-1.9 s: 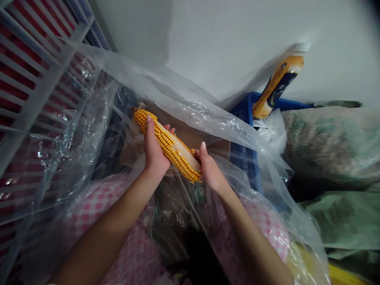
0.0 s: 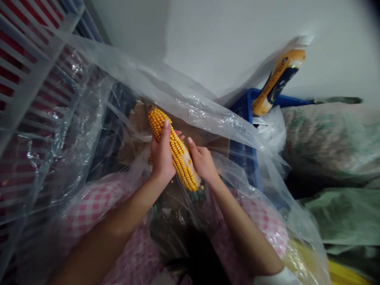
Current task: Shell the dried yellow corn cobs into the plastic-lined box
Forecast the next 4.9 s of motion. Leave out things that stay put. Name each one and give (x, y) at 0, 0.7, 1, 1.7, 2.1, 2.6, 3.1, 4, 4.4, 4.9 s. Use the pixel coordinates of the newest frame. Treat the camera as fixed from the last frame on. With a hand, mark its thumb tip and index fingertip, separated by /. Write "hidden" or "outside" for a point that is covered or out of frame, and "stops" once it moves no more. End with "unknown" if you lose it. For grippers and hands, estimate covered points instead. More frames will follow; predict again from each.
dried yellow corn cob: (176, 150) (175, 150) (173, 148) (173, 149) (175, 149) (181, 157) (180, 159) (185, 162) (179, 159) (177, 156)
left hand: (163, 121)/(170, 128) (164, 116)/(171, 126) (162, 120)/(164, 126) (168, 123)/(169, 126) (168, 123)/(171, 127) (188, 133)/(180, 140) (184, 135)/(178, 141) (185, 136)/(180, 144) (173, 127)/(173, 135) (169, 127)/(170, 134)
right hand: (189, 138)/(189, 160) (197, 140)/(194, 162) (200, 132)/(183, 152) (189, 139)/(184, 160) (212, 126)/(190, 143) (196, 139)/(179, 156) (193, 141)/(189, 162) (201, 131)/(178, 150) (200, 129)/(173, 152) (216, 124)/(186, 131)

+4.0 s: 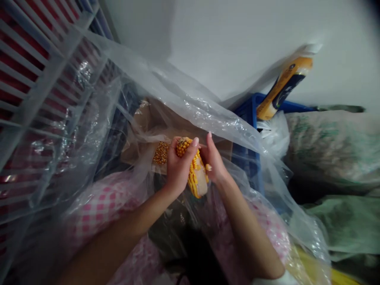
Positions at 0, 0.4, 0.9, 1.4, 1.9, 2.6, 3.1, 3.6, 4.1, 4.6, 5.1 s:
dried yellow corn cob: (192, 165) (187, 161) (185, 158) (184, 156) (184, 156) (184, 156) (181, 155) (184, 157) (185, 159) (186, 159) (188, 164)
left hand: (194, 139)/(188, 146) (183, 129)/(181, 137) (179, 128)/(178, 135) (179, 126)/(175, 135) (178, 126)/(176, 135) (179, 127)/(177, 135) (175, 125)/(172, 134) (185, 132)/(179, 139) (185, 132)/(180, 140) (184, 130)/(180, 139) (190, 136)/(186, 144)
right hand: (208, 134)/(184, 152) (207, 132)/(179, 153) (224, 128)/(193, 133) (228, 126)/(208, 136) (230, 129)/(212, 124) (220, 132)/(216, 139) (198, 138)/(188, 149) (193, 144)/(189, 158) (194, 143)/(190, 160) (204, 133)/(190, 157) (203, 137)/(196, 159)

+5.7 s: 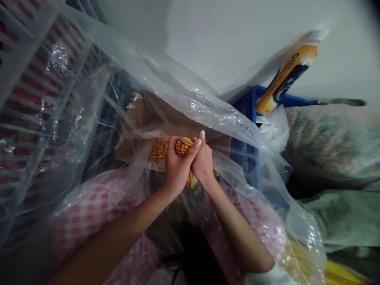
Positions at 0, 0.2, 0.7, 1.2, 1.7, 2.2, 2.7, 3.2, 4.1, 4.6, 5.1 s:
dried yellow corn cob: (188, 158) (187, 159) (190, 163) (185, 158) (190, 161) (185, 153) (193, 165) (196, 165) (192, 165) (194, 165) (192, 161)
left hand: (198, 141)/(185, 145) (197, 141)/(184, 146) (198, 140)/(188, 146) (192, 137)/(183, 143) (197, 138)/(186, 145) (181, 125)/(178, 133) (189, 126)/(187, 133) (194, 129)/(190, 135) (186, 123)/(186, 133) (179, 121)/(186, 134) (174, 119)/(183, 130)
right hand: (197, 136)/(188, 154) (198, 134)/(193, 156) (203, 130)/(191, 149) (195, 135)/(186, 152) (204, 131)/(196, 154) (178, 149)/(177, 139) (179, 158)/(182, 142) (186, 157)/(189, 149) (183, 155)/(187, 144) (195, 147)/(186, 147) (191, 155)/(188, 143)

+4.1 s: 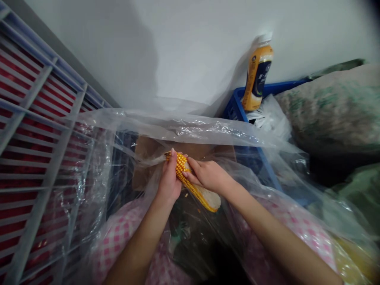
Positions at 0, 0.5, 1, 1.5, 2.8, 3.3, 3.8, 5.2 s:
dried yellow corn cob: (192, 180) (194, 180) (191, 177) (191, 178) (186, 174) (186, 170) (189, 168) (198, 160)
left hand: (173, 147)/(180, 154) (170, 147)/(179, 154) (166, 146)/(176, 152) (166, 145)/(175, 152) unknown
right hand: (183, 173)/(186, 162) (189, 163)/(185, 165) (188, 172)/(184, 161) (192, 164)/(185, 164) (194, 178)/(180, 154) (195, 176)/(181, 151) (195, 171)/(185, 148) (203, 154)/(193, 142)

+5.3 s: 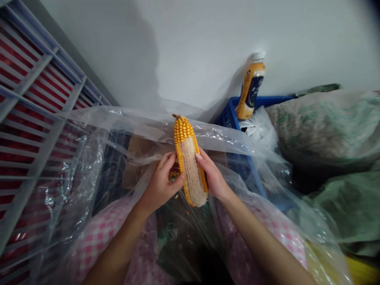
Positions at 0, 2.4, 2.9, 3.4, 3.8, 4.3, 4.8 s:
dried yellow corn cob: (191, 162) (198, 177) (199, 177) (195, 180) (196, 181) (196, 182) (193, 179)
left hand: (184, 172)/(185, 155) (185, 170)/(198, 185) (180, 158)/(197, 173) (183, 163)/(195, 173) (183, 166)/(193, 178) (180, 159)/(189, 175) (183, 161)/(195, 172)
right hand: (195, 155)/(187, 144) (189, 159)/(197, 159) (196, 153)/(200, 156) (186, 162)/(195, 162) (188, 165)/(197, 164) (192, 163)/(195, 164) (185, 162)/(191, 163)

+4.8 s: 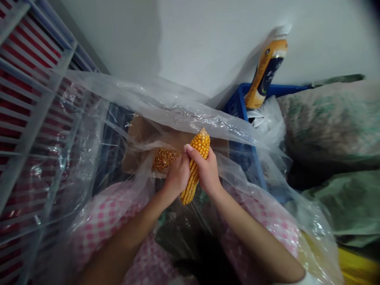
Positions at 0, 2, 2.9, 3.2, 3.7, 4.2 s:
dried yellow corn cob: (195, 166) (190, 184) (189, 184) (193, 180) (195, 172) (193, 187)
right hand: (188, 148)/(195, 150) (183, 158)/(192, 161) (186, 152)/(192, 163) (196, 145)/(197, 157) (195, 141)/(201, 155) (204, 142)/(205, 157)

